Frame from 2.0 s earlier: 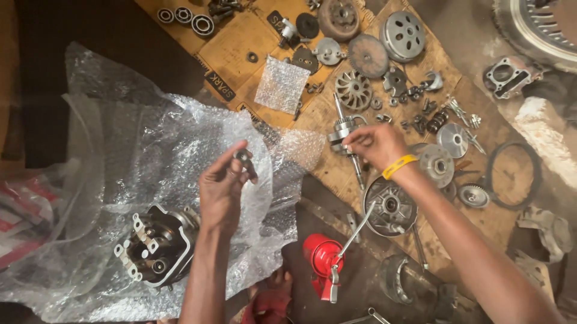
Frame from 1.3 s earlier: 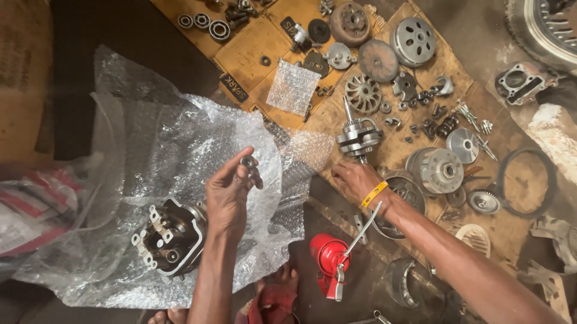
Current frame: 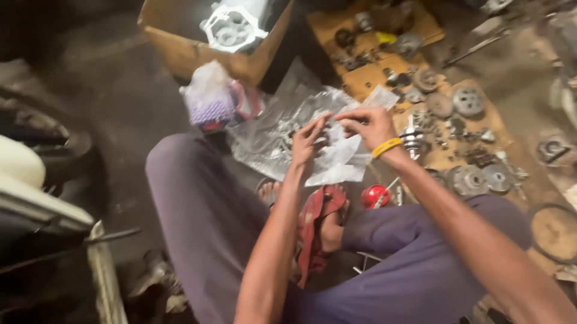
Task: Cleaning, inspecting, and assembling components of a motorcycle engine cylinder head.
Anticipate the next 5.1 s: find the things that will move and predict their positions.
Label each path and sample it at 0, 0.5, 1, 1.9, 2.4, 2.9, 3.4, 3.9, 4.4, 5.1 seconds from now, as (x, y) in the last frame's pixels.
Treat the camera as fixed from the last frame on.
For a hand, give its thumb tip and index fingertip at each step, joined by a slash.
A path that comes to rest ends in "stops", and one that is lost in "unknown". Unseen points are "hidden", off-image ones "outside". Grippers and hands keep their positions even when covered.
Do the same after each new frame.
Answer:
small round metal valve spring retainer: (325, 124) (335, 126) (339, 125) (333, 129) (329, 131) (331, 125) (334, 126) (345, 135) (303, 141) (302, 140)
left hand: (320, 124)/(326, 117) (330, 126)/(337, 119) (331, 127)/(340, 119) (334, 128)/(336, 118) (335, 130)/(337, 119) (327, 125)/(333, 118) (327, 126)/(333, 117) (309, 80)/(304, 70) (279, 70)/(272, 53) (272, 76)/(265, 57)
right hand: (341, 124)/(336, 120) (345, 121)/(343, 115) (346, 120)/(343, 112) (340, 124)/(343, 120) (340, 125)/(342, 122) (347, 125)/(339, 117) (341, 124)/(337, 114) (341, 134)/(341, 132) (305, 143)/(305, 140) (306, 141)/(304, 138)

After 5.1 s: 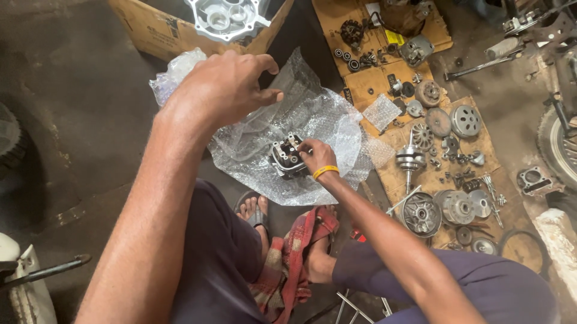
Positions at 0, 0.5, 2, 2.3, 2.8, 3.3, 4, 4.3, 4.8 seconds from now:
left hand: (279, 98)/(269, 69) (278, 98)/(268, 69) (278, 99)/(268, 70) (278, 99)/(268, 70) (276, 100)/(266, 69) (277, 99)/(266, 67) (278, 138)/(266, 138) (294, 157)/(280, 153) (292, 159)/(277, 157)
right hand: (301, 155)/(299, 151) (304, 164)/(296, 157) (305, 167)/(295, 154) (306, 167)/(296, 155) (306, 170)/(297, 154) (304, 170)/(297, 153) (298, 154)/(315, 142) (295, 158)/(311, 145) (295, 156)/(304, 149)

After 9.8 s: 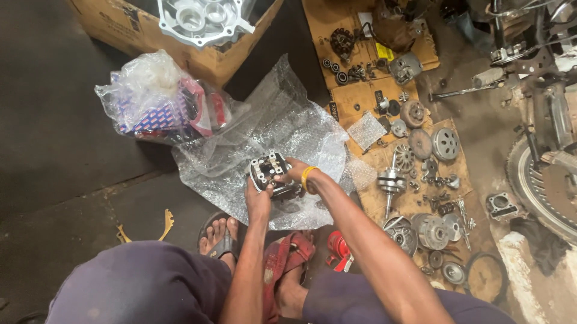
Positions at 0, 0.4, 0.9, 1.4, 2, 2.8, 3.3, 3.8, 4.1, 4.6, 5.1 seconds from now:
black and silver cylinder head: (271, 174) (268, 173) (268, 171) (268, 173) (272, 175) (274, 175) (272, 176) (277, 177) (281, 181) stops
red checked rag: (284, 261) (284, 261) (284, 261) (284, 261) (284, 261) (284, 261) (278, 273) (290, 316) (291, 320) (282, 290) (282, 290)
left hand: (271, 185)/(261, 173) (277, 178)/(243, 184) (275, 179)/(264, 177) (275, 177)/(264, 176) (268, 185)/(265, 183) (273, 184)/(264, 179) (275, 181)/(264, 178) (279, 183)/(267, 182) (283, 184)/(269, 182) (283, 184)/(266, 181) (284, 183)/(261, 179)
right hand: (274, 181)/(281, 160) (270, 180)/(286, 161) (270, 180)/(286, 167) (274, 179)/(286, 161) (275, 182)/(290, 158) (278, 178)/(289, 160) (299, 231)/(294, 227) outside (362, 310)/(349, 300) (361, 246)/(363, 235) (373, 280)/(371, 271)

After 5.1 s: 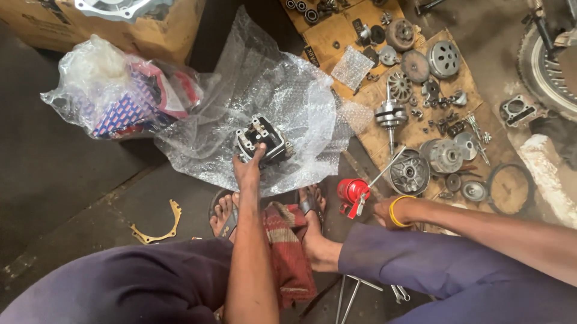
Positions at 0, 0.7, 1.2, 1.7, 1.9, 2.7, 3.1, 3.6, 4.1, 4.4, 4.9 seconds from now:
red checked rag: (286, 252) (292, 248) (294, 214) (294, 212) (281, 221) (287, 224) (286, 233) (278, 237) (268, 237) (275, 226) (280, 203)
gray metal socket: hidden (281, 256) (324, 164) (322, 161) (327, 146) (329, 165) hidden hidden hidden (288, 144) (285, 135)
left hand: (264, 146)/(243, 148) (266, 144)/(233, 144) (267, 144)/(229, 142) (252, 143)/(231, 145) (312, 157)/(304, 159) (314, 172)/(319, 165) (310, 171)/(317, 164) (288, 155)/(298, 155) (277, 151)/(296, 143) (273, 144)/(289, 132) (233, 164)/(249, 170)
right hand: (377, 222)/(375, 214) (295, 253)/(269, 248) (321, 176)/(323, 163) (318, 171)/(319, 158) (321, 158)/(323, 148) (316, 185)/(306, 175) (331, 186)/(322, 178) (312, 166)/(291, 149) (278, 149)/(266, 151) (284, 132)/(280, 145) (285, 102)/(292, 138)

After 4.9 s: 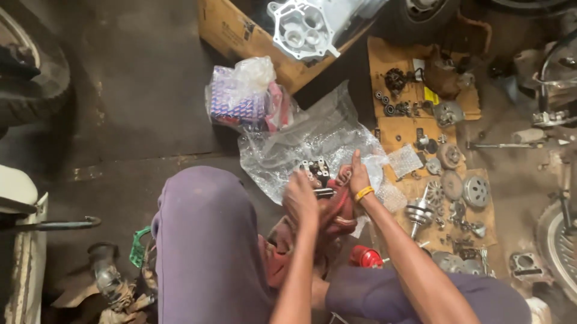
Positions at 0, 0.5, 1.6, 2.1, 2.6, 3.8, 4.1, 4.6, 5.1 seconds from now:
gray metal socket: (346, 175) (322, 171) hidden (319, 171) (350, 191) (345, 193) (344, 193) hidden hidden
left hand: (304, 175)/(308, 187) (315, 168)/(279, 175) (316, 177)/(284, 178) (314, 179)/(282, 177) (314, 177)/(280, 176) (316, 179)/(284, 177) (317, 178)/(284, 175) (318, 175)/(287, 176) (318, 178)/(290, 174)
right hand: (358, 152)/(350, 179) (329, 149)/(323, 179) (316, 165)/(320, 182) (323, 166)/(325, 181) (359, 171)/(349, 199) (331, 169)/(328, 185) (355, 175)/(348, 198) (316, 165)/(323, 187) (324, 166)/(326, 182)

